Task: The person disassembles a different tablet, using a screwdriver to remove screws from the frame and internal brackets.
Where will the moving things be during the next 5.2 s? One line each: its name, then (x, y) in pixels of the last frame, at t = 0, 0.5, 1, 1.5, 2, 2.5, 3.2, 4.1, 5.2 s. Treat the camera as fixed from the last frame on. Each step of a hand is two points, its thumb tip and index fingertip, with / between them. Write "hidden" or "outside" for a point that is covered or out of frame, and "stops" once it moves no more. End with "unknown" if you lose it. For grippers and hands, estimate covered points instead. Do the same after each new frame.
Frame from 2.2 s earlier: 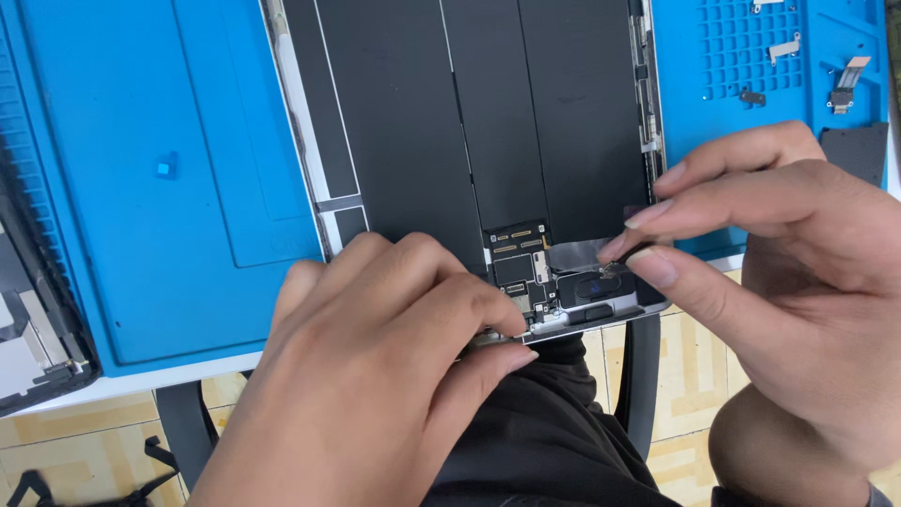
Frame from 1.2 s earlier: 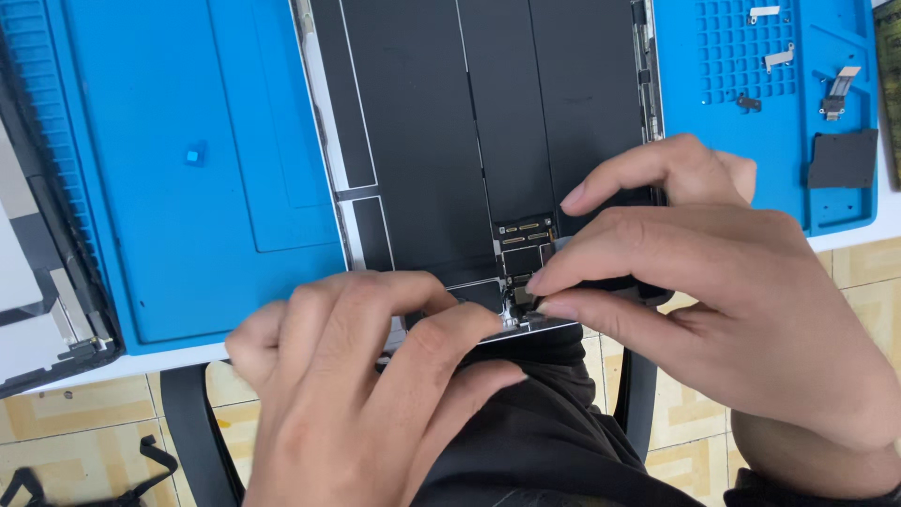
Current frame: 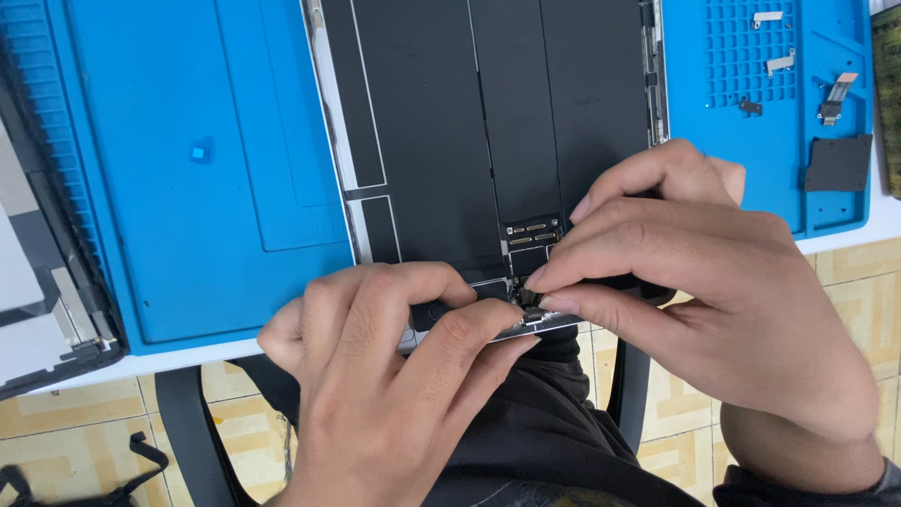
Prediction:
left hand: (528, 325)/(505, 316) (527, 320)/(500, 308) (534, 326)/(508, 313) (530, 326)/(512, 312) (533, 321)/(514, 310) (531, 321)/(510, 317) (510, 314)/(512, 307) (508, 313)/(506, 291) (546, 350)/(517, 300)
right hand: (551, 297)/(544, 282) (545, 295)/(539, 281) (540, 309)/(527, 294) (546, 301)/(529, 296) (550, 291)/(533, 291) (573, 287)/(545, 265) (575, 296)/(531, 277) (599, 291)/(544, 276) (586, 382)/(557, 273)

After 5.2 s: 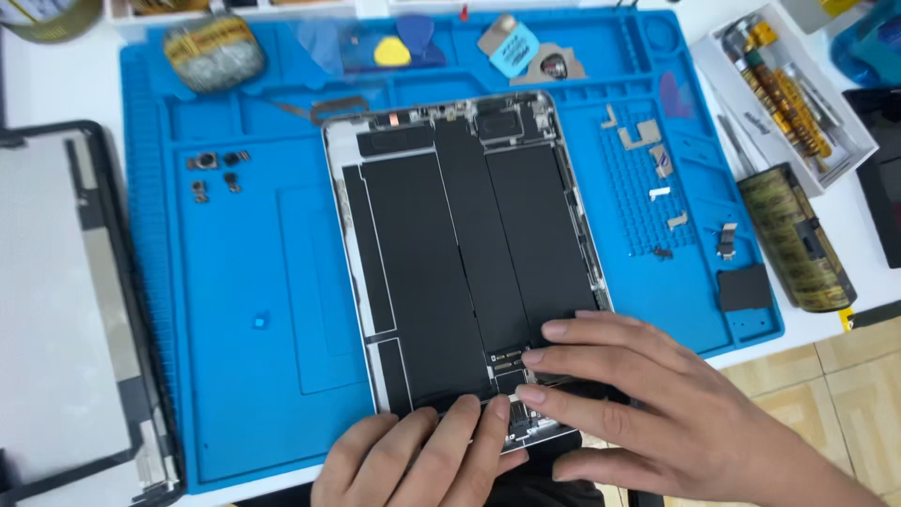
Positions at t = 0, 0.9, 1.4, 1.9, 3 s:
opened tablet body with black batteries: (467, 268) (458, 223) (444, 202) (440, 223) (440, 223)
black charging port flex cable: (518, 413) (491, 345) (491, 345) (491, 345) (496, 358)
left hand: (528, 452)/(501, 408) (511, 441)/(430, 367) (482, 389)/(443, 323) (469, 374)/(445, 367) (465, 361)/(443, 373)
right hand: (562, 479)/(527, 387) (596, 249)/(617, 168) (584, 254)/(579, 207) (502, 326)/(499, 308) (486, 330)/(491, 324)

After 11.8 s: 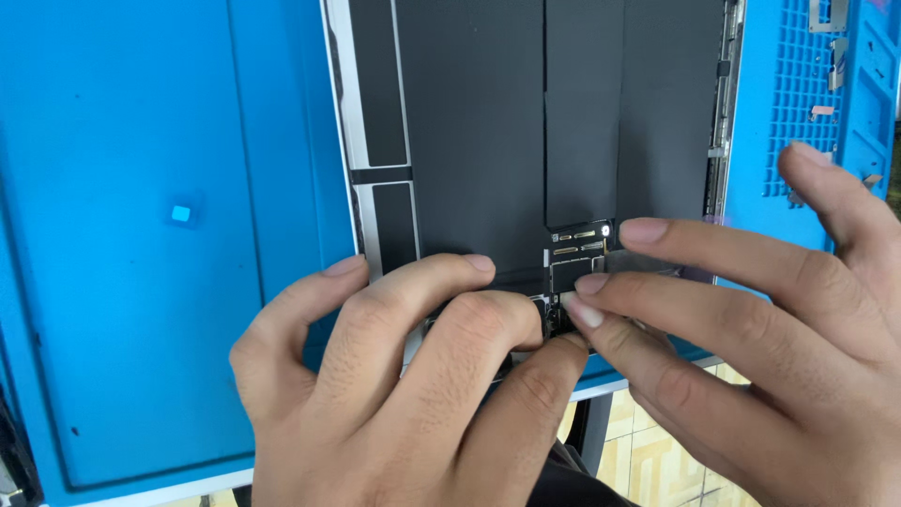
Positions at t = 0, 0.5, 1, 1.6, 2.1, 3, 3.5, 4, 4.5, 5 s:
black charging port flex cable: (566, 317) (575, 322) (570, 320) (567, 317) (563, 310) (562, 317) (568, 325) (606, 333) (594, 320) (595, 310)
left hand: (550, 305)/(571, 364) (575, 326)/(579, 370) (561, 327)/(573, 363) (548, 308)/(571, 363) (556, 307)/(567, 362) (547, 300)/(563, 355) (557, 311)/(566, 360) (575, 336)/(589, 367) (618, 340)/(609, 354) (578, 318)/(622, 356)
right hand: (591, 304)/(583, 323) (646, 339)/(602, 312) (586, 295)/(587, 281) (587, 286)/(590, 287) (582, 307)/(593, 279) (575, 301)/(583, 284) (584, 300)/(595, 302) (609, 326)/(624, 312) (614, 319)/(612, 291) (650, 367)/(651, 325)

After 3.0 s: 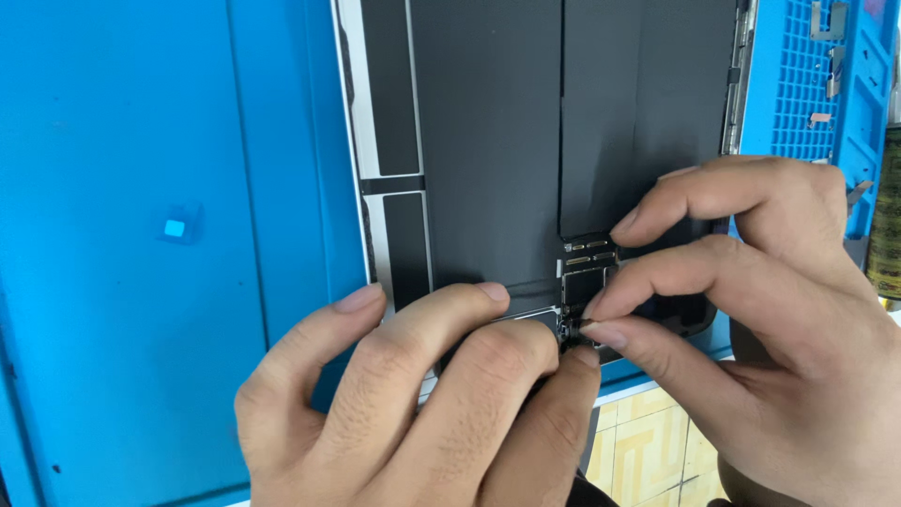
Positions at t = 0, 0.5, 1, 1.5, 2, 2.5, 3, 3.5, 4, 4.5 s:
black charging port flex cable: (579, 331) (585, 338) (628, 349) (616, 336) (619, 327) (605, 327) (602, 327) (602, 336) (598, 336) (604, 341)
left hand: (567, 315)/(584, 372) (575, 325)/(586, 377) (603, 357)/(614, 386) (647, 360)/(635, 372) (602, 335)/(648, 375) (610, 341)/(638, 369) (608, 336)/(637, 366) (586, 333)/(582, 335) (599, 365)/(572, 333) (595, 364)/(575, 332)
right hand: (590, 313)/(597, 295) (600, 312)/(610, 314) (627, 339)/(642, 325) (633, 333)/(631, 304) (670, 382)/(669, 339) (618, 355)/(612, 324) (616, 330)/(598, 328) (617, 329)/(602, 354) (645, 356)/(609, 349) (645, 351)/(618, 337)

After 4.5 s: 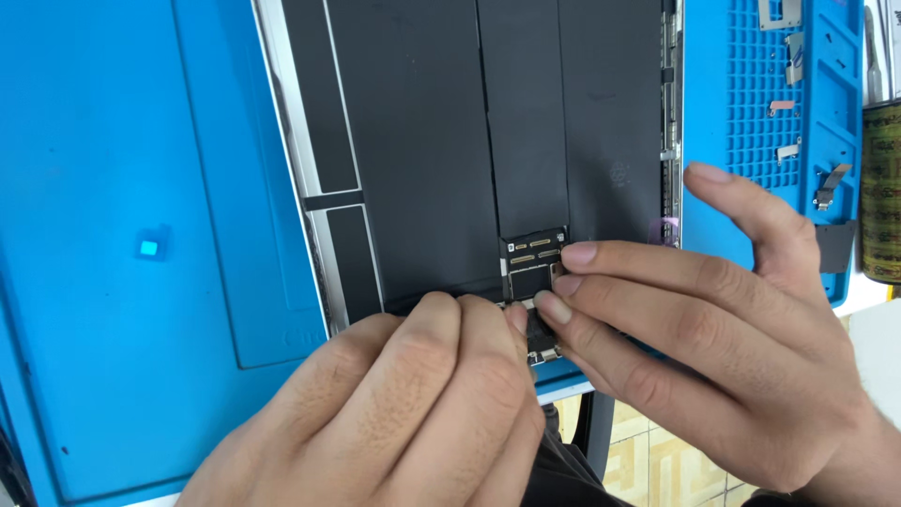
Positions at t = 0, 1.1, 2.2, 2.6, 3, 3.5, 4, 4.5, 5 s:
black charging port flex cable: (538, 331) (529, 332) (535, 338) (537, 342) (545, 347) (551, 341) stops
left hand: (526, 351)/(512, 324) (508, 339)/(501, 311) (498, 347)/(503, 320) (505, 357)/(512, 328) (513, 356)/(514, 333) (542, 390)/(514, 382) (552, 374)/(521, 366) (555, 369)/(524, 360) (559, 364)/(527, 352)
right hand: (575, 338)/(552, 327) (561, 358)/(537, 326) (562, 331)/(544, 331) (573, 329)/(542, 329) (576, 353)/(555, 329) (591, 373)/(588, 347) (584, 360)/(583, 345) (581, 358)/(585, 344) (589, 352)/(586, 339)

